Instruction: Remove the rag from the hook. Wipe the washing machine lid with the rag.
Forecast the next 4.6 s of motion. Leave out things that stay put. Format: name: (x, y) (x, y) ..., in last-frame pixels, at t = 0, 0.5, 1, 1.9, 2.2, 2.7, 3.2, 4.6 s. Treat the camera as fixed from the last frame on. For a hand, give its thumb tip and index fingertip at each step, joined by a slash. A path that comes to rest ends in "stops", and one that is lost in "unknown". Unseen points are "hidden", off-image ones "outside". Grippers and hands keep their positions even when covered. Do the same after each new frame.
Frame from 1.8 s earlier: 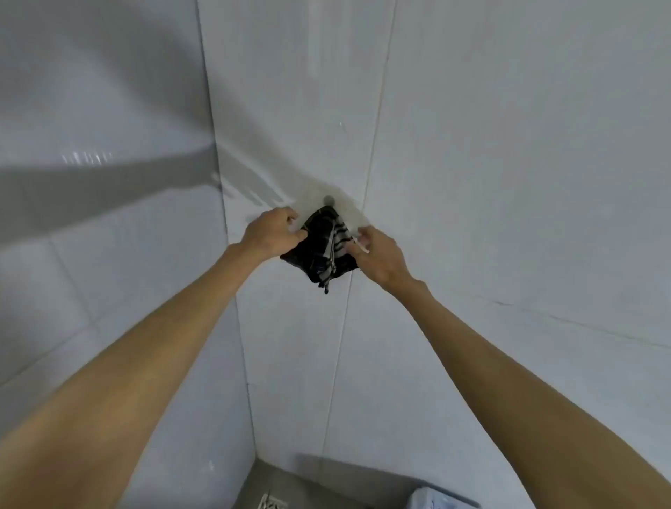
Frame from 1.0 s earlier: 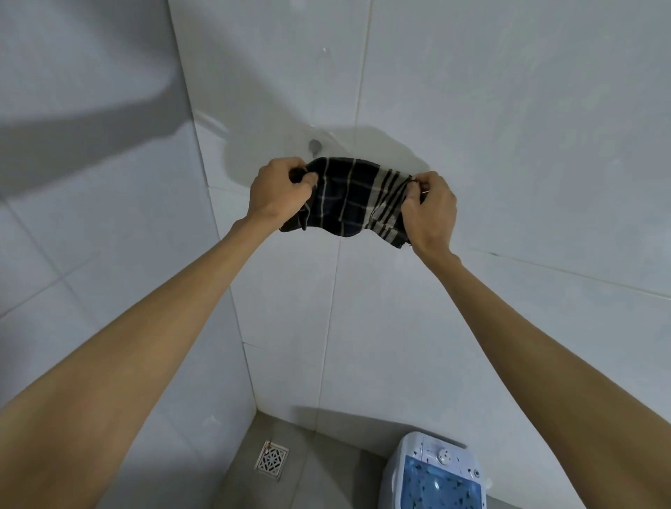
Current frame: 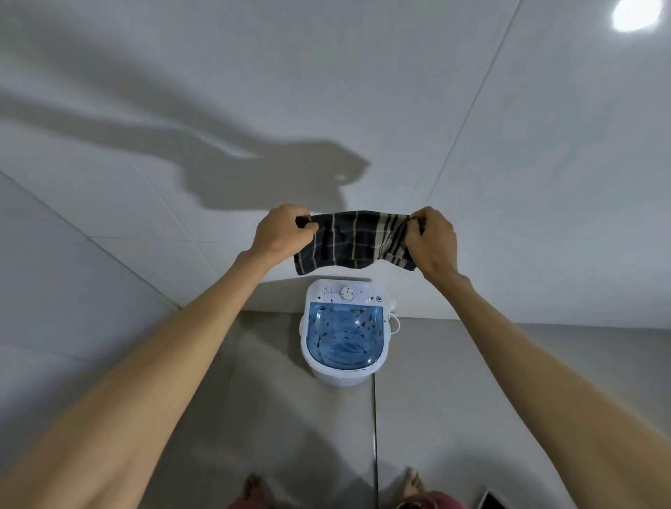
black plaid rag: (354, 239) (348, 283) (356, 322) (344, 373) (345, 379) (345, 378) (345, 370) (339, 348)
left hand: (312, 225)/(303, 238) (322, 273)/(320, 276) (334, 309)/(332, 308) (343, 358)/(347, 351) (341, 361)/(347, 354) (337, 361)/(337, 355) (322, 362)/(307, 332) (315, 367)/(304, 335)
right hand: (418, 223)/(412, 221) (389, 276)/(385, 272) (399, 315)/(394, 309) (355, 367)/(371, 325) (345, 373)/(350, 353) (343, 364)/(349, 357) (347, 352)/(357, 331) (331, 341)/(332, 325)

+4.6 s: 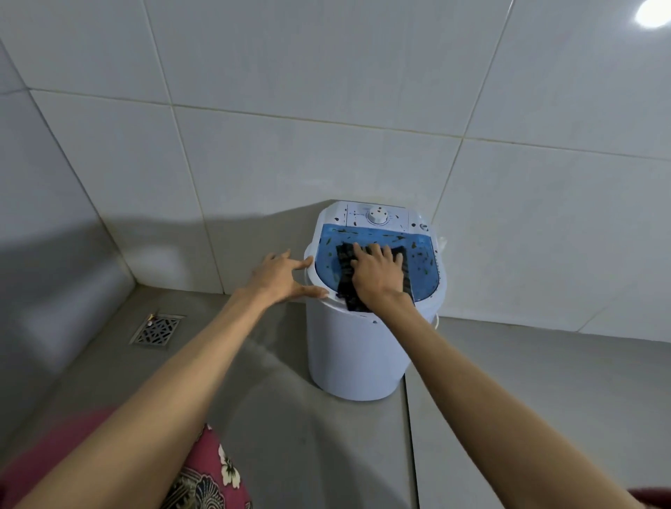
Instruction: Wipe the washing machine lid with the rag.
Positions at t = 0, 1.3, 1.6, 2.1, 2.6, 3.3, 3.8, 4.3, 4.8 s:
black plaid rag: (367, 275) (339, 256) (337, 255) (347, 282) (333, 235) (399, 275) (363, 272) (419, 280) (386, 286)
right hand: (355, 260)/(356, 242) (325, 242)/(325, 225) (320, 246)/(317, 229) (328, 271)/(320, 248) (317, 227)/(319, 214) (383, 263)/(387, 243) (334, 265)/(331, 244) (397, 263)/(401, 245) (355, 277)/(356, 253)

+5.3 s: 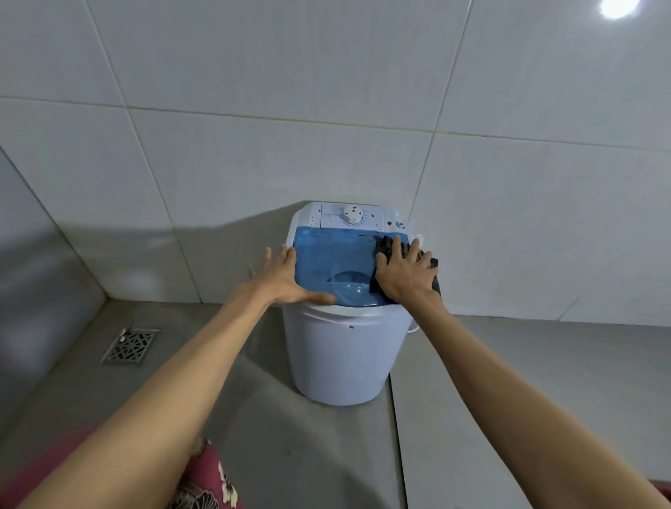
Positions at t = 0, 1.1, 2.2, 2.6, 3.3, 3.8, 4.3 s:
black plaid rag: (403, 264) (383, 245) (328, 235) (326, 225) (351, 243) (391, 232) (357, 219)
left hand: (336, 301)/(293, 244) (332, 300)/(293, 242) (334, 299)/(289, 243) (336, 299)/(291, 243) (335, 300)/(289, 244) (346, 286)/(301, 228) (348, 294)/(308, 237)
right hand: (384, 255)/(400, 240) (350, 239)/(367, 223) (308, 238)/(308, 221) (304, 225)/(314, 206) (331, 245)/(332, 227) (385, 219)/(386, 224) (348, 214)/(344, 199)

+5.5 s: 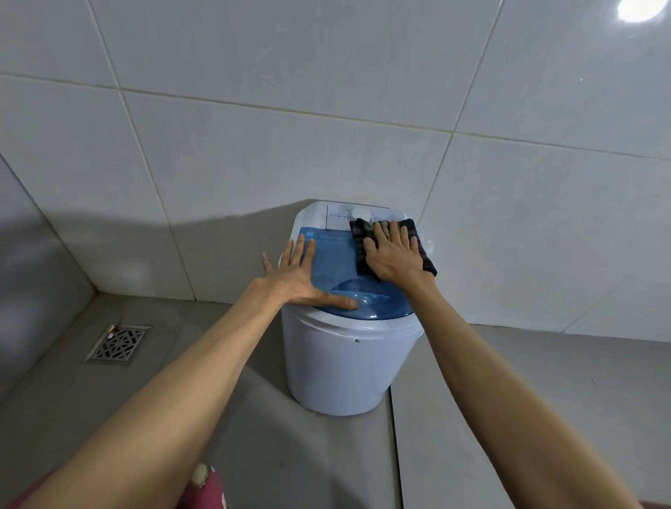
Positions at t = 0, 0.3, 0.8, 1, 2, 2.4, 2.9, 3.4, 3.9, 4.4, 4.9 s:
black plaid rag: (390, 246) (394, 228) (405, 248) (408, 263) (406, 251) (409, 288) (371, 279) (334, 266) (322, 224) (348, 265) (408, 273)
left hand: (355, 305)/(311, 239) (355, 304)/(312, 239) (357, 304)/(313, 239) (357, 305)/(312, 240) (357, 306)/(313, 239) (355, 304)/(308, 239) (329, 325)/(292, 249) (327, 320)/(280, 253) (324, 323)/(281, 255) (330, 324)/(283, 246) (345, 324)/(304, 245)
right hand: (370, 239)/(380, 222) (380, 225)/(383, 206) (395, 246)/(405, 229) (403, 263)/(411, 243) (400, 246)/(407, 229) (395, 280)/(405, 255) (338, 273)/(338, 246) (312, 260)/(305, 240) (299, 217)/(305, 206) (318, 259)/(325, 237) (387, 261)/(409, 250)

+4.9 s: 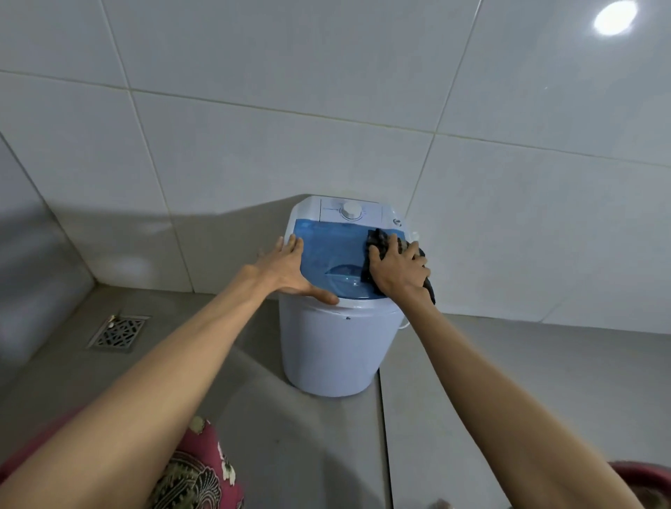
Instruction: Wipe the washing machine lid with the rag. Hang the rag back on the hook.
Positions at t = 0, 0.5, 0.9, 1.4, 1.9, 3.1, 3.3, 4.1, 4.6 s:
black plaid rag: (394, 260) (393, 238) (396, 264) (344, 290) (360, 301) (369, 229) (369, 221) (349, 277) (348, 230)
left hand: (337, 302)/(300, 234) (335, 302)/(300, 235) (335, 303)/(300, 237) (305, 315)/(280, 243) (306, 296)/(297, 241) (367, 196)/(361, 201) (345, 187)/(343, 194) (333, 273)/(305, 252) (336, 226)/(316, 206)
right hand: (375, 248)/(396, 240) (385, 230)/(399, 224) (380, 258)/(390, 242) (311, 282)/(308, 263) (344, 277)/(336, 264) (378, 178)/(366, 197) (395, 185)/(381, 192) (356, 273)/(381, 251) (353, 226)/(375, 210)

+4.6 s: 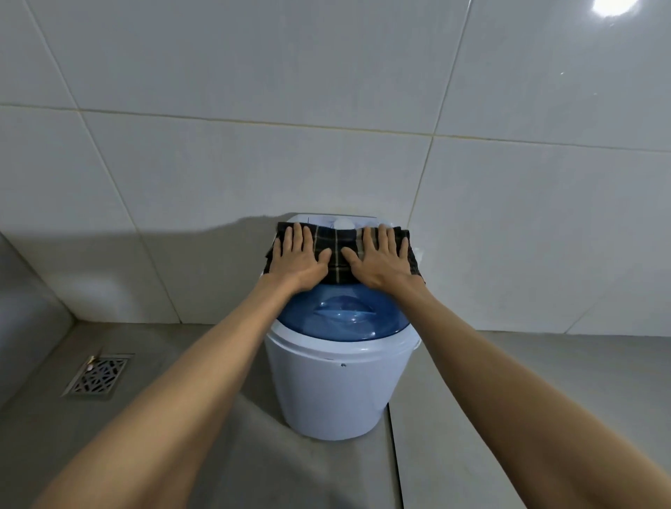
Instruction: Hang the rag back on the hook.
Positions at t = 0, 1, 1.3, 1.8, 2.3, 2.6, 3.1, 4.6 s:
black plaid rag: (340, 252) (342, 282) (345, 314) (334, 341) (347, 300) (351, 251) (322, 162) hidden
left hand: (326, 249)/(303, 226) (330, 282)/(305, 253) (339, 343)/(313, 286) (288, 359)/(296, 346) (276, 282)/(282, 282) (303, 224)/(271, 221) (289, 139)/(280, 143) unknown
right hand: (345, 248)/(370, 226) (347, 279)/(372, 252) (347, 345)/(377, 278) (400, 349)/(384, 333) (431, 275)/(402, 269) (404, 218)/(419, 234) (378, 154)/(373, 162) unknown

